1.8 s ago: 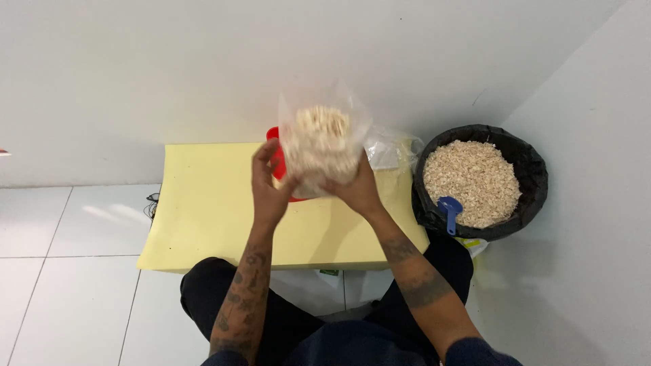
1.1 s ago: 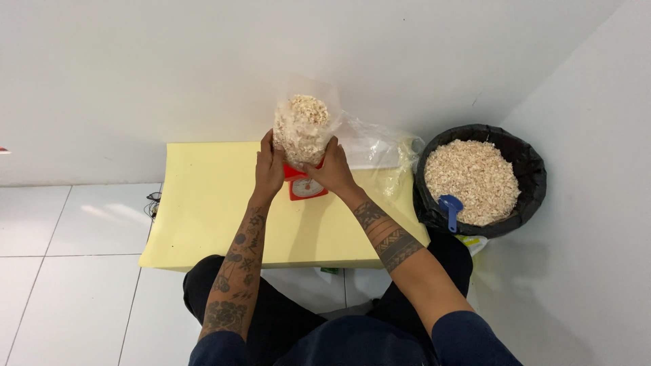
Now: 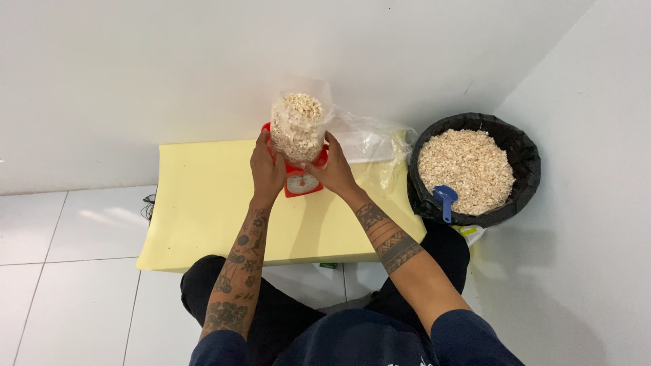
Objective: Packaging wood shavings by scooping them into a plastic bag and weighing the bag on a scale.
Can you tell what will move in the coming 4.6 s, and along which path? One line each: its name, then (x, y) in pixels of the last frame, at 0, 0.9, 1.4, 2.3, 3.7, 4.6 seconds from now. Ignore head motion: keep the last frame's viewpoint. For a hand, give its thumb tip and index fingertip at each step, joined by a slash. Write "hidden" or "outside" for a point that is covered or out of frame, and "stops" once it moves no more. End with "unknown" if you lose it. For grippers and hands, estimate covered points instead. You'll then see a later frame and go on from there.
left hand: (279, 155)/(267, 130) (316, 241)/(312, 254) (316, 222)/(319, 257) (308, 234)/(319, 239) (304, 231)/(307, 223) (282, 175)/(272, 165)
right hand: (300, 165)/(326, 131) (351, 238)/(356, 246) (353, 224)/(357, 247) (352, 226)/(348, 224) (369, 211)/(368, 202) (340, 165)/(353, 148)

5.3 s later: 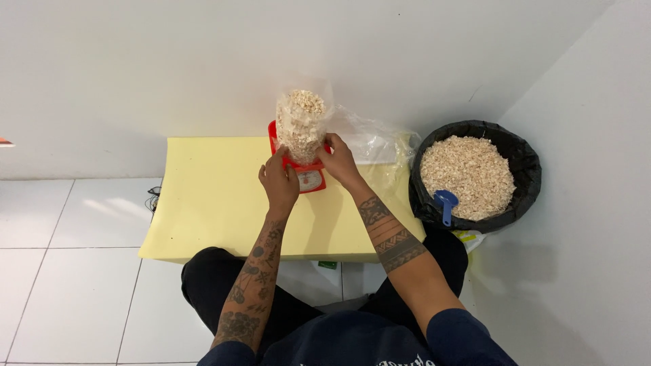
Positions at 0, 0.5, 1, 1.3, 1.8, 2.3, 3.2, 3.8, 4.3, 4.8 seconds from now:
clear plastic bag of wood shavings: (302, 123) (299, 120) (298, 113) (307, 105) (364, 212) (346, 233) (346, 230) (337, 231) stops
left hand: (289, 169)/(287, 149) (286, 170)/(286, 145) (288, 169)/(287, 142) (299, 162)/(292, 137) (349, 258)/(345, 229) (332, 267)/(325, 245) (326, 225)/(324, 220) (304, 225)/(305, 222) (300, 228)/(300, 224) (317, 233)/(314, 216)
right hand: (316, 150)/(320, 137) (317, 156)/(316, 133) (308, 152)/(314, 133) (317, 150)/(325, 125) (359, 246)/(372, 217) (347, 258)/(356, 227) (382, 225)/(379, 220) (370, 222)/(368, 223) (373, 222)/(370, 217) (361, 221)/(360, 218)

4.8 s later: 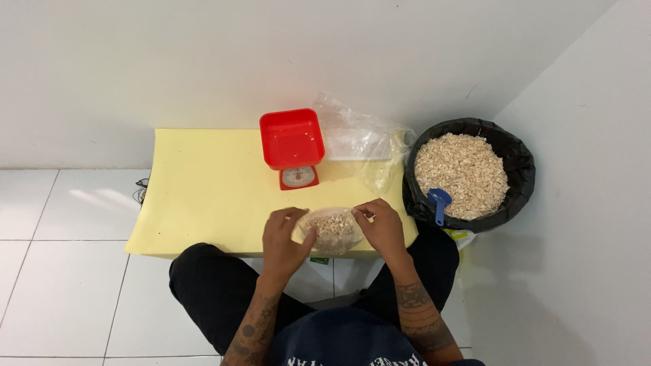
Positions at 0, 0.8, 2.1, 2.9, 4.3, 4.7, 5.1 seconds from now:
left hand: (312, 227)/(308, 210) (318, 232)/(318, 231) (334, 237)/(332, 234) (336, 244)/(329, 242) (313, 225)/(310, 221) (307, 224)/(305, 220) (310, 230)/(306, 227)
right hand: (356, 214)/(356, 210) (365, 205)/(364, 201) (346, 232)/(350, 229) (358, 218)/(362, 209) (356, 212)/(360, 204) (363, 206)/(365, 205) (365, 203)/(366, 196)

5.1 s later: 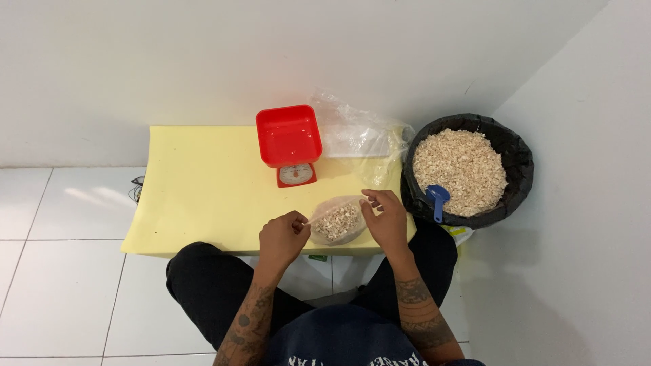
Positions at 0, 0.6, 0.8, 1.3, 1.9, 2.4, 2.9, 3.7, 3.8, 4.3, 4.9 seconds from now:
left hand: (308, 229)/(304, 226) (305, 227)/(300, 222) (298, 225)/(297, 221) (300, 225)/(299, 224) (301, 219)/(300, 217) (303, 218)/(300, 217) (307, 222)/(300, 214) (303, 231)/(298, 223) (305, 228)/(300, 217) (303, 224)/(300, 218) (317, 233)/(318, 231)
right hand: (363, 201)/(363, 193) (359, 202)/(364, 203) (360, 202)/(366, 204) (361, 203)/(364, 202) (357, 208)/(361, 206) (358, 207)/(363, 200) (357, 206)/(356, 204) (357, 212)/(360, 210) (361, 212)/(359, 206) (349, 216)/(352, 204) (371, 203)/(372, 201)

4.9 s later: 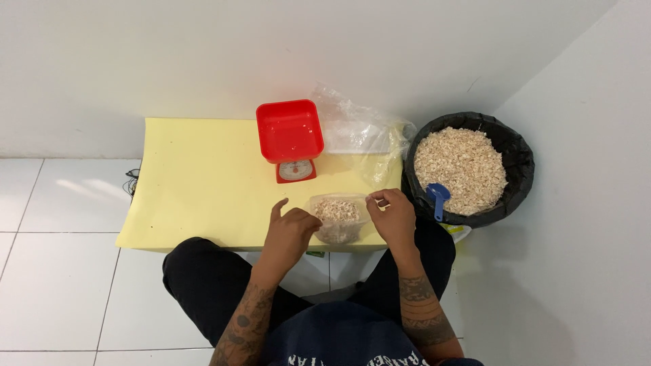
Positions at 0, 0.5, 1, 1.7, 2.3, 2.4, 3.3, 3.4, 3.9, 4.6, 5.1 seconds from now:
clear plastic bag of wood shavings: (337, 217) (334, 220) (332, 216) (334, 215) (328, 214) (324, 215) (322, 218) (321, 219) (324, 219) (332, 210) (333, 211)
left hand: (317, 228)/(318, 226) (315, 224)/(317, 221) (308, 217)/(313, 215) (310, 221)/(317, 216) (314, 213)/(307, 218) (307, 211)/(303, 214) (299, 220)/(290, 210) (296, 219)/(292, 210) (296, 215)/(289, 204) (337, 249)/(296, 198) (346, 241)/(311, 204)
right hand: (371, 199)/(372, 197) (365, 203)/(369, 207) (360, 199)/(365, 201) (355, 203)/(358, 198) (355, 205)/(362, 209) (351, 207)/(360, 208) (352, 206)/(354, 205) (354, 204)/(356, 204) (356, 197)/(358, 200) (367, 189)/(366, 192) (427, 215)/(450, 206)

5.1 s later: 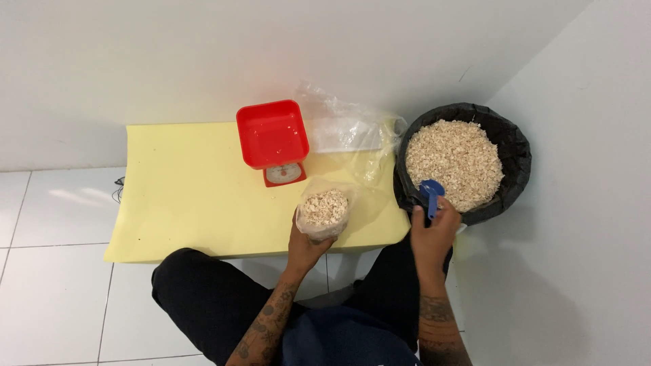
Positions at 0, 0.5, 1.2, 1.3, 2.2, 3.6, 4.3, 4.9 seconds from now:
clear plastic bag of wood shavings: (324, 210) (332, 215) (325, 210) (324, 209) (323, 209) (331, 192) (329, 194) (334, 198)
blue plastic scoop: (432, 193) (432, 192) (441, 189) (441, 186) (434, 171) (461, 161) (438, 156) (352, 192)
left hand: (339, 240)/(302, 205) (336, 244)/(292, 205) (336, 237)/(308, 198) (334, 238)/(310, 200) (337, 235)/(303, 202) (340, 219)/(314, 187) (333, 214)/(321, 189) (335, 214)/(313, 190)
right hand: (418, 209)/(440, 198) (419, 208)/(434, 202) (458, 190)/(460, 191) (451, 191)/(467, 185) (442, 171)/(441, 168) (473, 179)/(475, 168) (460, 183)/(457, 170) (375, 203)/(375, 191)

